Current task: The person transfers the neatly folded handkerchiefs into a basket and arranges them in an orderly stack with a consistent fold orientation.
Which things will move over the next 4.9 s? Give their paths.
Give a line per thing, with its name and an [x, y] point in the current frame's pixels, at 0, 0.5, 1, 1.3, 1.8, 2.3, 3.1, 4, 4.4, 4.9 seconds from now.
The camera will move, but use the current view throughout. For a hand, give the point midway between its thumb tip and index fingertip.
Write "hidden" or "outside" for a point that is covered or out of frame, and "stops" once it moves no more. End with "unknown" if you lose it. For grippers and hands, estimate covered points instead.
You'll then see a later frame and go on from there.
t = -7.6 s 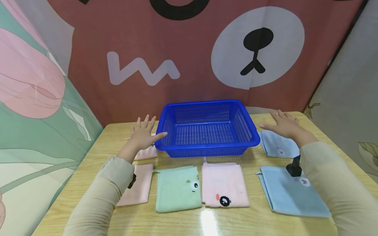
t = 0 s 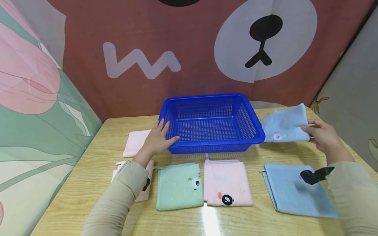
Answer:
light blue folded handkerchief: hidden hidden [289, 115] [290, 112] [291, 106] [289, 103] [278, 103] [265, 106] [260, 108] hidden

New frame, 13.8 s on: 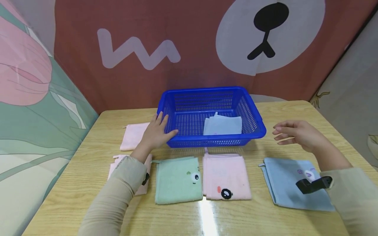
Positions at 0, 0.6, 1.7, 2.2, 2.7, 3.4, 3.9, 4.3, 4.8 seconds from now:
right hand: [277, 126] [284, 134] [292, 147] [297, 152] [302, 156] [311, 161] [308, 167] [305, 165] [305, 164]

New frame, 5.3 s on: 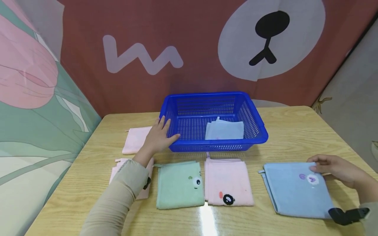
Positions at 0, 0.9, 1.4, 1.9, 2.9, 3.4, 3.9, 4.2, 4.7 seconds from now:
light blue folded handkerchief: [297, 189] [297, 182] [294, 178] [291, 173] [285, 163] [281, 160] [278, 156] [274, 153] [266, 145]
right hand: [309, 167] [312, 159] [313, 156] [311, 151] [307, 143] [304, 140] [301, 135] [298, 132] [291, 124]

